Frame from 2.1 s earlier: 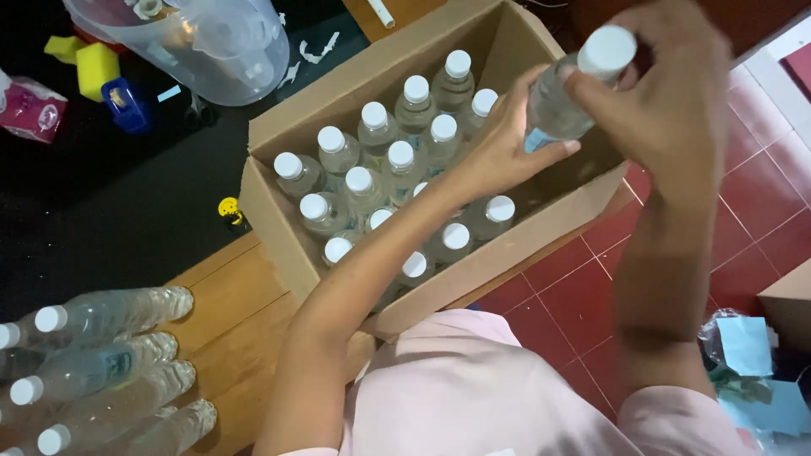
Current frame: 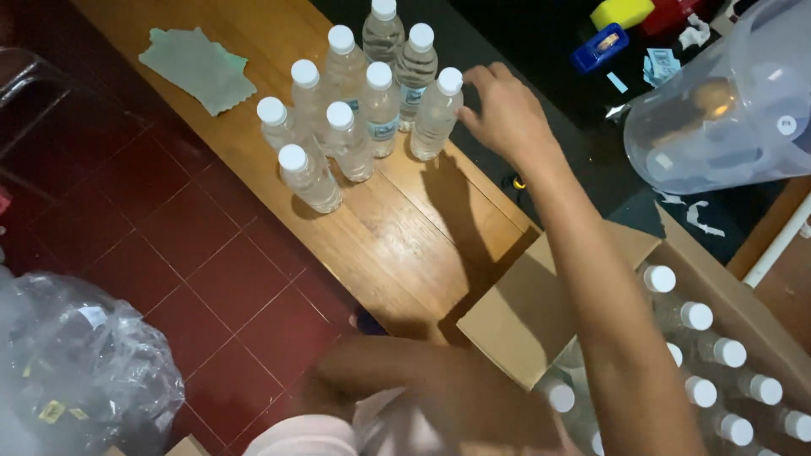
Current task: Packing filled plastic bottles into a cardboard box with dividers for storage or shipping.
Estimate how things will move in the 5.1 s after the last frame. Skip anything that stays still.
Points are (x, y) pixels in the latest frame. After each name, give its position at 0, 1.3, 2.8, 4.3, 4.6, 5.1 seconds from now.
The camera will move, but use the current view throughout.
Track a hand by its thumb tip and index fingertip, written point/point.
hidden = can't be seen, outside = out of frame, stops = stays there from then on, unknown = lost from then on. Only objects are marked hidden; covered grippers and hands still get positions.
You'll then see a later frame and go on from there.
clear water bottle with white cap and blue label: (436, 118) (632, 211) outside (710, 418) outside (707, 417)
right hand: (461, 114)/(468, 83) (755, 134)/outside outside outside outside outside

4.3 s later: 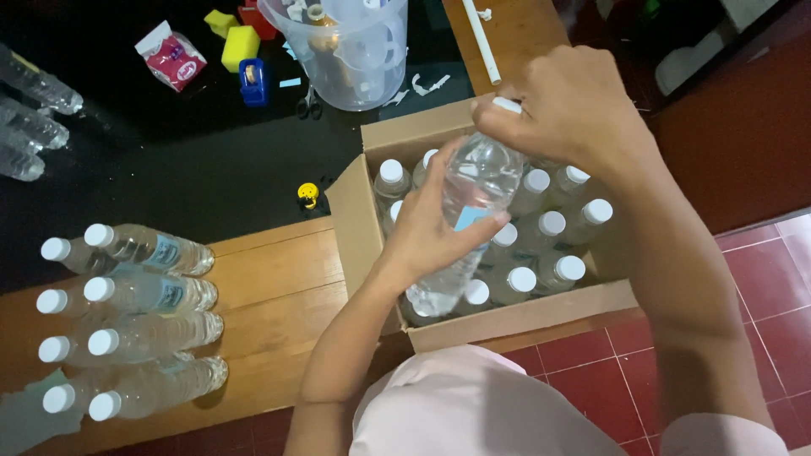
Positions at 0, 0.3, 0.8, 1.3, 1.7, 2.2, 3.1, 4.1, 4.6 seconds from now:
clear water bottle with white cap and blue label: (466, 215) (472, 247) (464, 216) (471, 257) (465, 225) (475, 255) (476, 239) (480, 162) (481, 164)
left hand: (502, 219)/(467, 138) (448, 239)/(516, 218) (504, 216)/(460, 140) (450, 241)/(521, 231) (502, 228)/(466, 153) (458, 247)/(522, 232) (476, 230)/(491, 175) (467, 130)/(457, 109) (477, 151)/(463, 118)
right hand: (488, 108)/(532, 127) (483, 129)/(537, 131) (502, 114)/(522, 130) (493, 137)/(538, 138) (496, 125)/(541, 141) (500, 142)/(544, 145) (485, 119)/(538, 130) (512, 145)/(469, 132) (495, 152)/(471, 128)

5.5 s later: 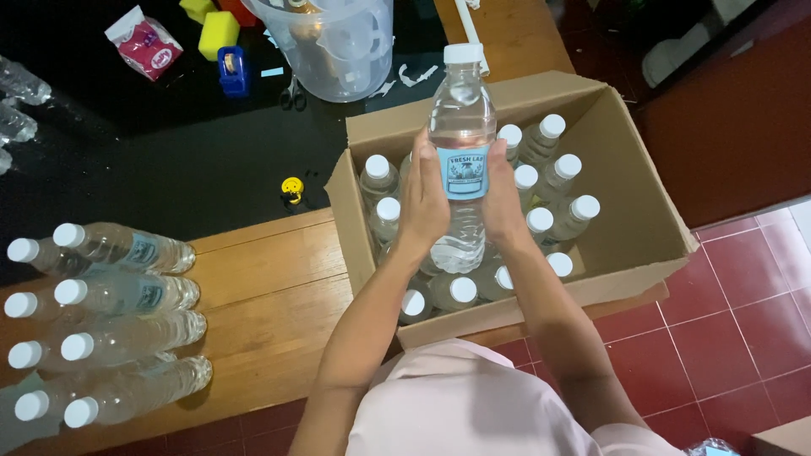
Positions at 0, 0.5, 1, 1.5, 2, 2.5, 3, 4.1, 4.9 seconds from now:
clear water bottle with white cap and blue label: (461, 162) (462, 162) (463, 162) (462, 160) (466, 155) (463, 156) (465, 155) (471, 169) (481, 164)
left hand: (419, 150)/(439, 120) (442, 146)/(442, 116) (454, 153)/(444, 116) (426, 150)/(439, 117) (468, 148)/(440, 106) (437, 142)/(434, 107) (438, 147)/(441, 110) (428, 157)/(454, 127) (474, 151)/(460, 115)
right hand: (478, 140)/(450, 130) (455, 158)/(455, 129) (485, 144)/(460, 124) (492, 136)/(458, 127) (468, 142)/(462, 124) (485, 147)/(467, 121) (490, 146)/(471, 114) (503, 153)/(464, 141) (485, 148)/(486, 117)

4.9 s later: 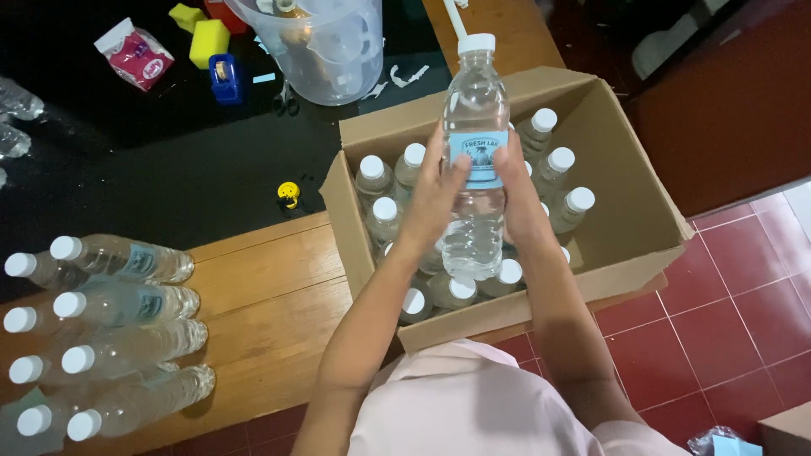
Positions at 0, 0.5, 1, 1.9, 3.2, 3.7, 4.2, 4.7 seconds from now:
clear water bottle with white cap and blue label: (475, 160) (477, 158) (475, 167) (555, 161) (633, 230) (593, 247) (567, 251) (488, 291)
left hand: (468, 147)/(453, 112) (462, 147)/(456, 109) (444, 163)/(458, 127) (499, 154)/(528, 112) (589, 252)/(613, 200) (577, 265)/(589, 244) (550, 250)/(580, 218) (334, 266)/(333, 249)
right hand: (478, 143)/(478, 113) (513, 150)/(484, 117) (478, 169)/(483, 120) (592, 157)/(538, 119) (630, 218)/(651, 203) (589, 239)/(591, 236) (564, 225)/(558, 207) (342, 259)/(332, 244)

